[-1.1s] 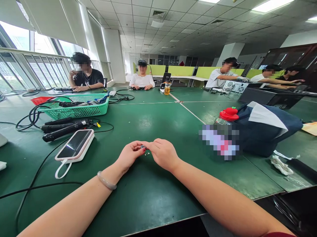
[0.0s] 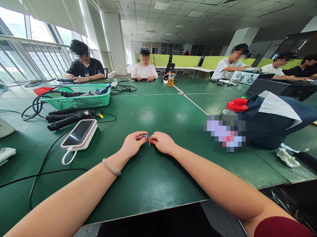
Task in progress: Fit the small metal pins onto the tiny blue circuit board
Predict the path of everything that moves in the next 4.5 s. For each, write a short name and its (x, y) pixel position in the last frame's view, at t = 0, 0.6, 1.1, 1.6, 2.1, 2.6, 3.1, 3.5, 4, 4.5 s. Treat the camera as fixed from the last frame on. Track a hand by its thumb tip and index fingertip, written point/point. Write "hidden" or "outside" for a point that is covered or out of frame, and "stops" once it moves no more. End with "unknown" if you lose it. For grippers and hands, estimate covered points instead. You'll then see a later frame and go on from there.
small metal pin: (150, 144) (152, 141) (154, 139) (150, 138) hidden hidden hidden hidden hidden hidden
left hand: (149, 138)/(149, 134) (149, 139)/(148, 134) (150, 141)/(150, 136) (151, 142)/(151, 137) (149, 138)/(149, 133) (150, 137)/(152, 134) (121, 131)/(125, 126) (108, 134)/(113, 129) (108, 133)/(111, 132) (110, 134)/(112, 134)
right hand: (151, 141)/(150, 145) (156, 142)/(153, 144) (158, 137)/(158, 140) (153, 136)/(151, 139) (151, 137)/(151, 135) (148, 141)/(150, 141) (155, 134)/(157, 139) (158, 136)/(159, 139) stops

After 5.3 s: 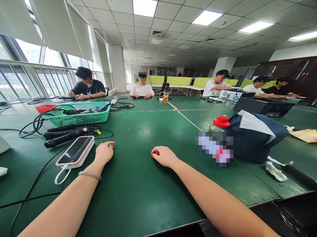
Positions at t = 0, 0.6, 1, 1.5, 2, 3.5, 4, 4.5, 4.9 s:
tiny blue circuit board: (110, 145) (136, 151) (138, 152) (140, 153) (142, 154) (143, 154) (143, 157) (139, 154) (138, 156)
left hand: (111, 146)/(114, 144) (140, 151)/(143, 148) (134, 151)/(137, 149) (139, 152)/(141, 151) (144, 156)/(144, 152) (144, 158)/(148, 151) (143, 162)/(147, 155) (140, 156)/(143, 153) (141, 158)/(141, 155)
right hand: (152, 155)/(152, 156) (141, 166)/(142, 156) (145, 163)/(142, 162) (147, 157)/(145, 157) (145, 154)/(144, 149) (146, 154)/(144, 145) (144, 159)/(143, 147) (146, 162)/(146, 162) (147, 161)/(148, 163)

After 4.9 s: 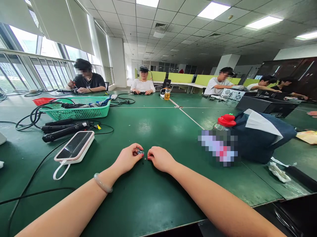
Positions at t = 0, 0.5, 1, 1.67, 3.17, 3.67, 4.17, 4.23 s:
right hand: (149, 157)/(150, 160) (150, 151)/(148, 154) (147, 154)/(143, 153) (147, 155)/(141, 153) unknown

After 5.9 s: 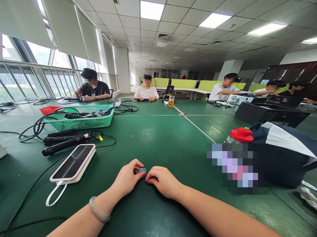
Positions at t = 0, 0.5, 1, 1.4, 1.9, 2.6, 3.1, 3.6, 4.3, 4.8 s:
tiny blue circuit board: (142, 170) (142, 170) (142, 170) (143, 171) (144, 171) (147, 173) (142, 169) (143, 170) (144, 171) (146, 176)
left hand: (144, 172)/(143, 168) (144, 172)/(143, 169) (144, 171)/(142, 169) (144, 172)/(143, 169) (147, 174)/(144, 170) (149, 178)/(145, 173) (145, 173)/(142, 169) (145, 174)/(142, 171) (145, 175)/(143, 172) (150, 183)/(147, 178)
right hand: (149, 181)/(146, 183) (148, 181)/(145, 184) (149, 180)/(145, 184) (151, 178)/(146, 180) (153, 174)/(148, 173) (151, 174)/(151, 166) (153, 178)/(150, 174) (151, 178)/(151, 181) (150, 181)/(151, 182) (150, 174)/(148, 176)

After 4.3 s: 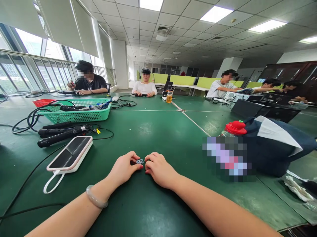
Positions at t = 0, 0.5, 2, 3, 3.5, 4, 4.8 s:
left hand: (142, 165)/(139, 162) (146, 172)/(143, 167) (138, 158)/(135, 158) (144, 166)/(141, 160) (145, 164)/(140, 161) (144, 164)/(140, 160) (146, 170)/(143, 164)
right hand: (146, 171)/(147, 172) (146, 164)/(145, 165) (140, 175)/(139, 175) (148, 161)/(143, 162) (148, 161)/(143, 162) (150, 161)/(143, 161) (152, 161)/(151, 164)

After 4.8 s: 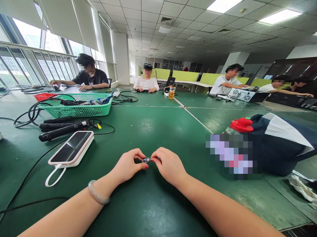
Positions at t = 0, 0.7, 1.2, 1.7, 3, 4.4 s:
tiny blue circuit board: (146, 160) (146, 158) (144, 158) hidden hidden (144, 153)
left hand: (148, 166)/(145, 160) (147, 163)/(144, 158) (149, 159)/(150, 156) (105, 147)/(111, 145) (146, 155)/(150, 157) (146, 155)/(151, 153)
right hand: (153, 157)/(153, 160) (150, 160)/(148, 158) (145, 164)/(149, 162) (151, 159)/(150, 160) (146, 164)/(146, 162) (148, 158)/(147, 160)

